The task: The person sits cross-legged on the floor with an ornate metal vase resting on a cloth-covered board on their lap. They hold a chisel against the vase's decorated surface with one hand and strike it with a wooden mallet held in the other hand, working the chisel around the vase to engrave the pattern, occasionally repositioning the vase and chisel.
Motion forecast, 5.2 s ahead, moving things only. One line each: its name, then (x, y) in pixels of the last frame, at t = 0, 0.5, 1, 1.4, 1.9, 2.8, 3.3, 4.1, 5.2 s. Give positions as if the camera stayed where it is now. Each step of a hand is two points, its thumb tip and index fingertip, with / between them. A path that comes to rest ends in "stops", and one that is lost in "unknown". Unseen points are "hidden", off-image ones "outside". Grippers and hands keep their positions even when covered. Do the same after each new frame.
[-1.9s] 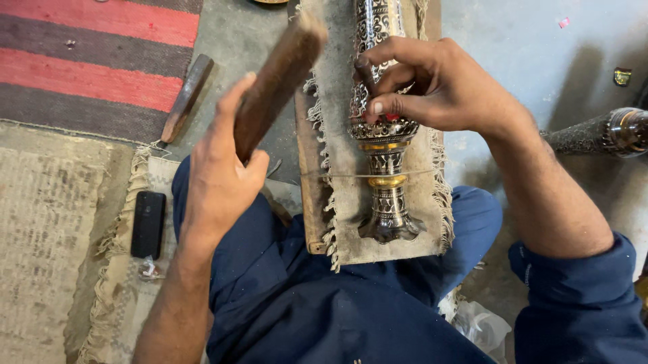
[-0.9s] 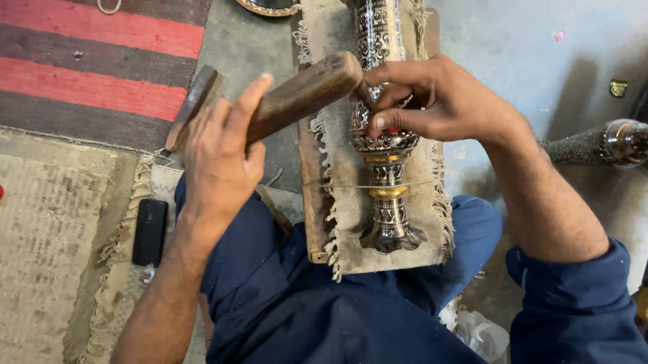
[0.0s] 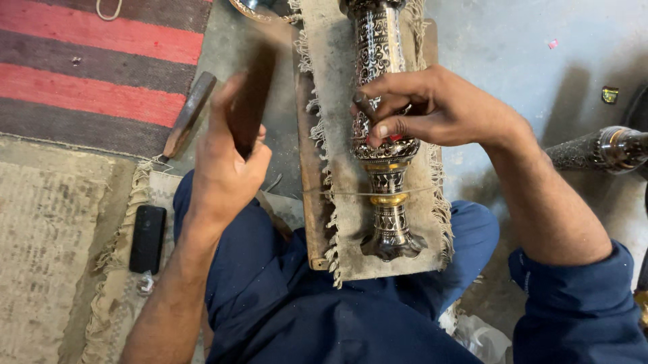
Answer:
wooden mallet stick: (252, 96) (292, 113) (241, 119) (272, 164) (272, 205) (271, 206) (283, 176) (308, 110) (267, 135)
small metal chisel: (368, 109) (368, 106) (355, 113) (452, 74) (465, 102) (484, 146) (414, 123) (416, 120) (407, 132)
engraved metal vase with gold bands: (385, 131) (385, 131) (385, 131) (385, 131) (385, 131) (393, 128) (380, 144) stops
left hand: (259, 144)/(250, 80) (267, 153)/(261, 86) (263, 157)/(251, 96) (264, 198)/(258, 160) (319, 195)/(316, 164) (403, 252)/(409, 242) (281, 207)/(269, 183) (259, 136)/(275, 81) (253, 130)/(276, 88)
right hand: (387, 129)/(358, 91) (382, 130)/(359, 96) (374, 132)/(347, 102) (431, 97)/(432, 75) (393, 124)/(410, 95) (470, 154)/(486, 134) (400, 133)/(414, 109) (403, 128)/(427, 107) (402, 132)/(415, 117)

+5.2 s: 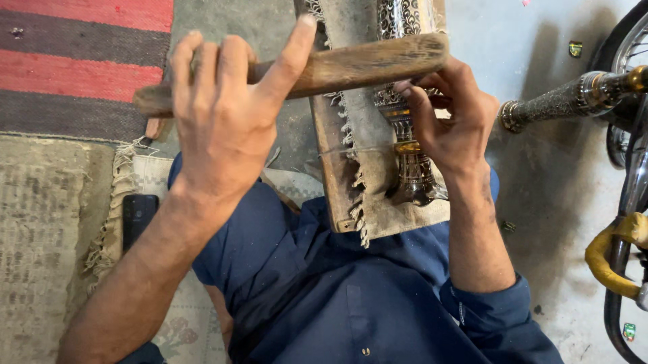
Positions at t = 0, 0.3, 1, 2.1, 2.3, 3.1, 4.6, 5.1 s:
wooden mallet stick: (299, 74) (324, 56) (320, 30) (362, 39) (358, 40) (349, 14) (370, 28) (353, 27)
small metal chisel: (415, 81) (419, 75) (418, 63) (436, 78) (434, 78) (429, 79) (440, 81) (433, 86)
left hand: (266, 82)/(303, 23) (261, 77)/(298, 17) (256, 71)/(297, 2) (278, 66)/outside (282, 61)/outside (271, 45)/outside (285, 39)/outside (277, 29)/outside
right hand: (409, 82)/(424, 64) (410, 83)/(424, 64) (407, 78)/(426, 61) (418, 86)/(442, 69) (417, 84)/(439, 64) (418, 88)/(434, 66) (416, 90)/(448, 74) (415, 91)/(441, 77)

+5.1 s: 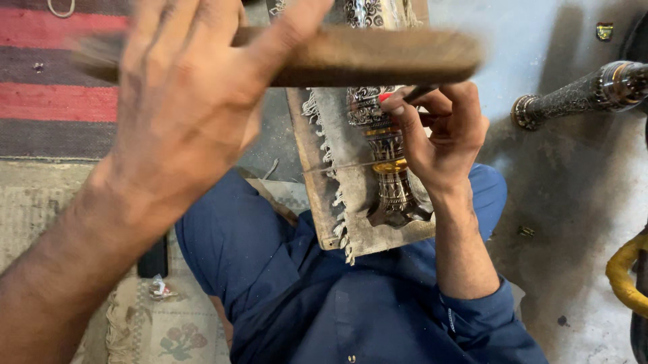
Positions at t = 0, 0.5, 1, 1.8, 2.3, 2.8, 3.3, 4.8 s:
wooden mallet stick: (294, 57) (330, 33) (267, 37) (301, 47) (304, 42) (302, 37) (337, 17) (313, 21)
left hand: (234, 58)/(306, 5) (236, 48)/outside (226, 39)/outside (235, 90)/(280, 4) (255, 52)/outside (244, 38)/outside (248, 33)/outside (238, 61)/outside

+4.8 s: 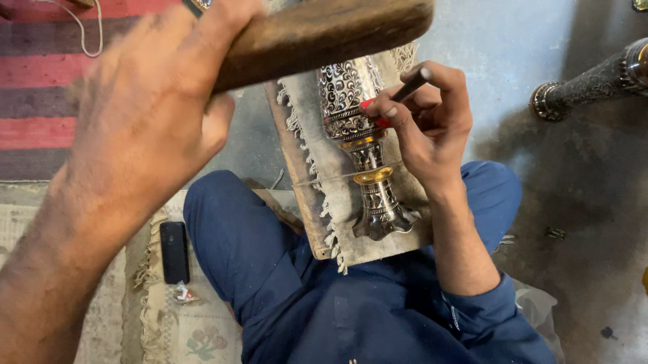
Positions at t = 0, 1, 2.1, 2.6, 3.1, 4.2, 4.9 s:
wooden mallet stick: (278, 49) (316, 24) outside (300, 33) (340, 8) (332, 1) outside
small metal chisel: (408, 88) (399, 94) (394, 84) (411, 86) (409, 91) (403, 98) (408, 90)
left hand: (215, 94)/(240, 14) (215, 50)/outside (224, 24)/outside (244, 86)/outside (254, 40)/outside (242, 40)/outside (262, 46)/outside
right hand: (386, 101)/(412, 82) (380, 107)/(405, 87) (379, 102)/(394, 80) (391, 103)/(412, 81) (388, 106)/(412, 85) (388, 114)/(404, 86) (389, 109)/(408, 83)

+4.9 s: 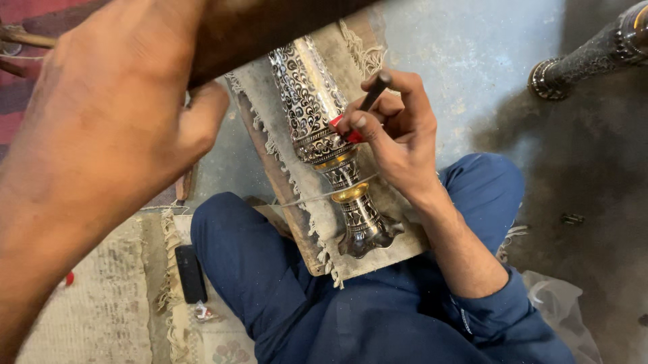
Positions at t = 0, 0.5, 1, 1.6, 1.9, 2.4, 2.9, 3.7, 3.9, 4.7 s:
wooden mallet stick: (248, 30) (217, 76) (277, 201) (273, 198) (266, 219) (266, 219) (288, 199) (197, 93) (187, 114) (210, 111)
small metal chisel: (373, 95) (436, 54) (367, 97) (402, 22) (463, 110) (486, 108) (350, 85) (357, 81) (356, 80) (352, 93)
engraved metal vase with gold bands: (319, 126) (319, 126) (319, 126) (319, 126) (332, 112) (331, 118) (324, 130) stops
left hand: (196, 85)/outside (166, 119)/(193, 47) (270, 233)/(270, 198) (287, 202)/(265, 166) (421, 210)/(430, 190) (414, 232)/(421, 223) (291, 228)/(279, 205) (205, 129)/(177, 65) (201, 129)/(185, 58) (214, 125)/(200, 62)
right hand: (356, 117)/(371, 88) (413, 75)/(431, 42) (346, 141)/(364, 111) (389, 47)/(399, 31) (449, 114)/(450, 98) (469, 117)/(484, 93) (346, 110)/(343, 71) (352, 103)/(356, 67) (353, 104)/(357, 67) (352, 110)/(348, 69)

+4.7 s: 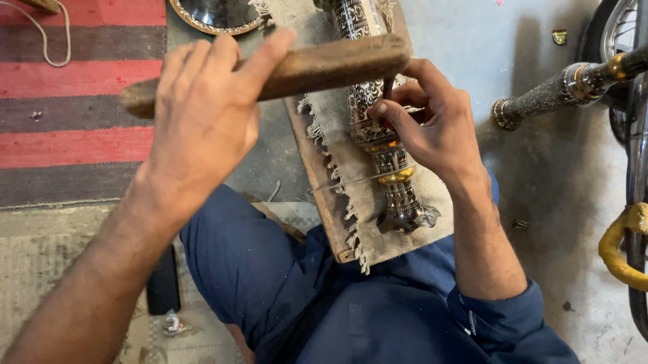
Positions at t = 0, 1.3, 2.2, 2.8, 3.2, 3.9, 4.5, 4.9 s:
wooden mallet stick: (278, 75) (274, 65) (268, 167) (254, 106) (280, 129) (272, 132) (271, 124) (256, 93)
small metal chisel: (388, 89) (388, 86) (369, 94) (365, 95) (363, 98) (363, 107) (363, 103) (355, 98)
left hand: (253, 98)/(278, 25) (248, 84)/(281, 19) (281, 208)/(253, 163) (253, 162)/(236, 97) (246, 161)/(252, 101) (249, 158)/(248, 102) (246, 158)/(248, 99) (246, 137)/(226, 78)
right hand: (383, 104)/(389, 67) (382, 104)/(389, 67) (368, 115)/(368, 80) (363, 116)/(365, 80) (363, 119)/(361, 83) (367, 123)/(357, 91) (371, 117)/(359, 86) (366, 116)/(355, 84)

